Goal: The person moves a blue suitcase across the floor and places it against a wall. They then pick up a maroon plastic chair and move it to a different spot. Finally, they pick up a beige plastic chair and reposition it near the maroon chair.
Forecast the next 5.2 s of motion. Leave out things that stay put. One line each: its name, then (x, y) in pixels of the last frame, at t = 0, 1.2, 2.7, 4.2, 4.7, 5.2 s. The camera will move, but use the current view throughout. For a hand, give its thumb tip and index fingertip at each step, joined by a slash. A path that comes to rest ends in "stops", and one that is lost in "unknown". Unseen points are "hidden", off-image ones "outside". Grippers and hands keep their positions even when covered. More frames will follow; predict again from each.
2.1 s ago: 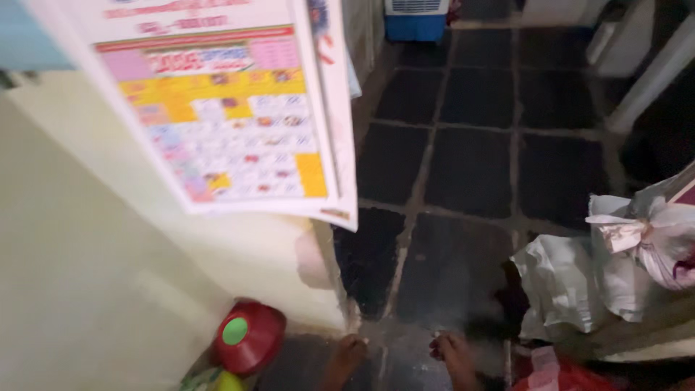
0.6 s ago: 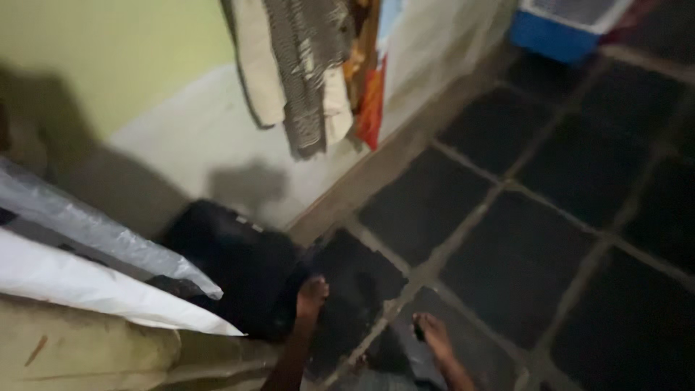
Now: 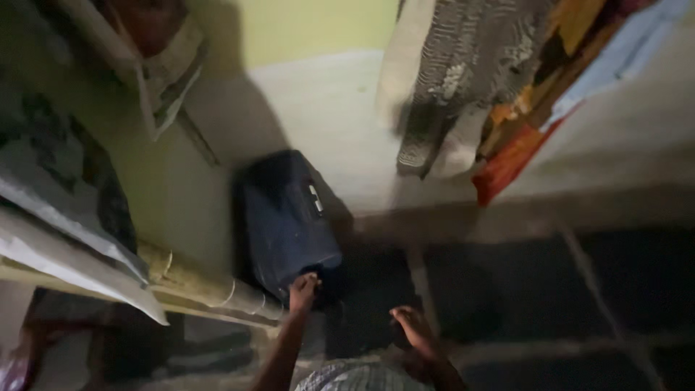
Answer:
blue suitcase: (288, 226) (288, 226) (338, 214) (346, 225) (362, 248) (384, 259)
left hand: (315, 268)/(319, 269) (347, 210)/(339, 208) (350, 202)/(339, 200) (343, 219)/(337, 217) (366, 237)/(362, 237) (408, 256)/(400, 259)
right hand: (394, 306)/(388, 308) (360, 198)/(356, 199) (349, 193)/(335, 195) (354, 215)/(342, 211) (377, 233)/(367, 232) (409, 246)/(398, 249)

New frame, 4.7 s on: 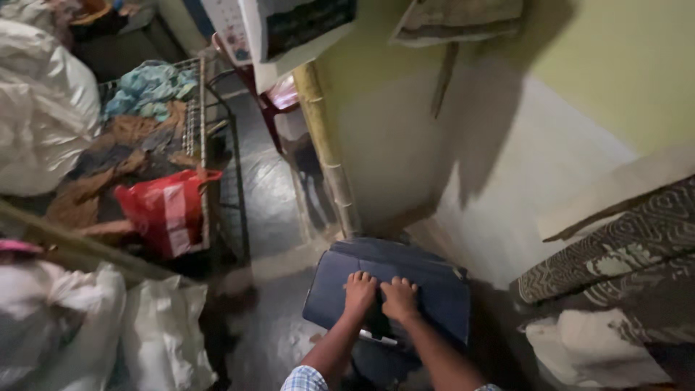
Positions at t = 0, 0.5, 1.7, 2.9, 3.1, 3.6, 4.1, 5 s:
blue suitcase: (389, 299) (385, 344) outside outside outside outside outside outside
left hand: (375, 290)/(374, 285) (371, 347)/(364, 337) outside outside outside outside outside outside
right hand: (388, 301)/(385, 290) (384, 346)/(377, 332) outside outside outside outside outside outside

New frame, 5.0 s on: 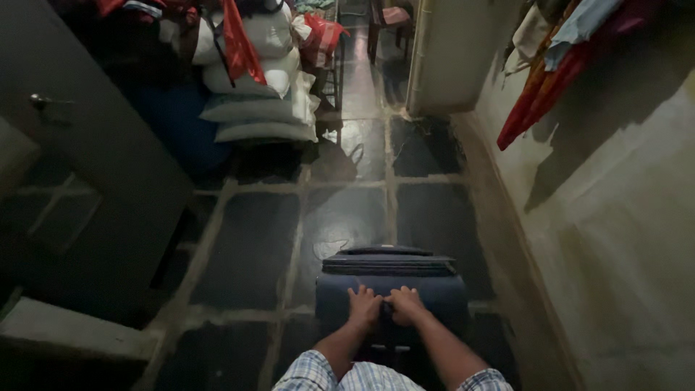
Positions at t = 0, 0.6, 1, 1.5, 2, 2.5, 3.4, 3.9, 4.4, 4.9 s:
blue suitcase: (391, 299) (369, 371) outside outside outside outside outside outside outside outside
left hand: (379, 312)/(380, 300) (346, 373)/(353, 363) outside outside outside outside outside outside outside outside
right hand: (397, 313)/(385, 304) (361, 385)/(360, 371) outside outside outside outside outside outside outside outside

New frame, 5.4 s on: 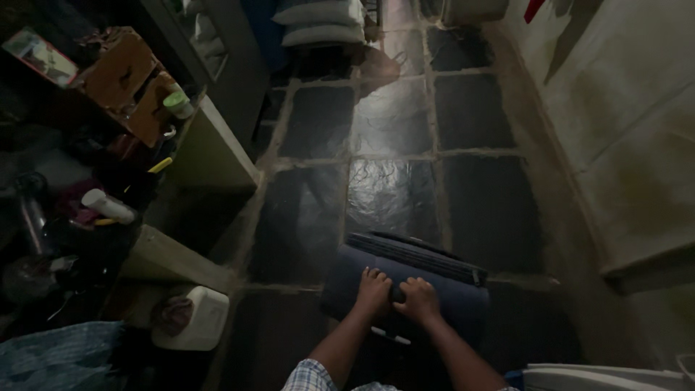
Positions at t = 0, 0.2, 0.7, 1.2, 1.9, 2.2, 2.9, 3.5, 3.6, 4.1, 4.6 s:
blue suitcase: (404, 293) (406, 287) (399, 291) (397, 299) (394, 288) (393, 295) (332, 324) (274, 346) (265, 347) (232, 329) (210, 330)
left hand: (391, 299)/(388, 284) (392, 297)/(389, 280) (385, 289)/(385, 281) (383, 295)/(384, 286) (390, 291)/(392, 279) (386, 297)/(387, 287) (318, 333)/(318, 322) (262, 370)/(260, 351) (252, 371)/(249, 350) (226, 348)/(224, 336) (206, 355)/(203, 336)
right hand: (396, 304)/(404, 293) (397, 303)/(405, 291) (392, 300)/(399, 289) (387, 300)/(393, 301) (392, 293)/(392, 296) (390, 296)/(389, 297) (325, 341)/(331, 336) (265, 363)/(267, 356) (255, 362)/(262, 354) (227, 334)/(232, 328) (208, 345)/(213, 337)

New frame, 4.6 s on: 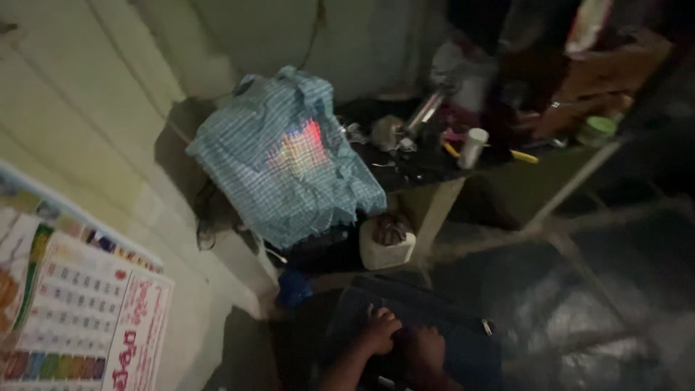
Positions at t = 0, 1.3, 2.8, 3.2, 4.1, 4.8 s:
blue suitcase: (410, 335) (360, 317) (278, 294) (282, 295) (337, 272) hidden
left hand: (390, 341)/(402, 327) (350, 331)/(339, 315) (312, 309)/(289, 290) (312, 312)/(291, 292) (448, 310)/(437, 304) (608, 379)/(605, 370)
right hand: (401, 342)/(407, 342) (354, 321)/(352, 315) (330, 306)/(331, 290) (392, 310)/(395, 298) outside outside

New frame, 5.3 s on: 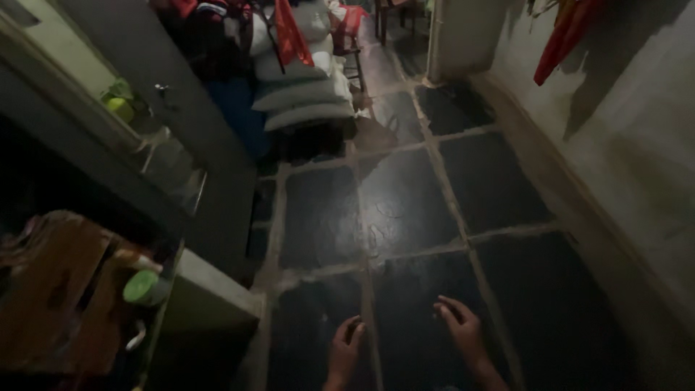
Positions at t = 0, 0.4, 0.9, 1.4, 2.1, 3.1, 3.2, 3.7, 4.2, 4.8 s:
left hand: (360, 325)/(358, 320) (358, 260)/(357, 258) (347, 205)/(348, 204) (304, 164)/(305, 163) (281, 141)/(280, 143) (274, 153)/(276, 157) (277, 154)/(280, 158) (306, 144)/(308, 147) (341, 117)/(344, 120) (355, 92)/(357, 95)
right hand: (443, 307)/(440, 297) (440, 247)/(437, 241) (393, 183)/(391, 181) (350, 151)/(348, 152) (317, 112)/(317, 118) (293, 133)/(293, 140) (297, 128)/(296, 134) (348, 132)/(346, 135) (372, 115)/(370, 116) (384, 84)/(383, 86)

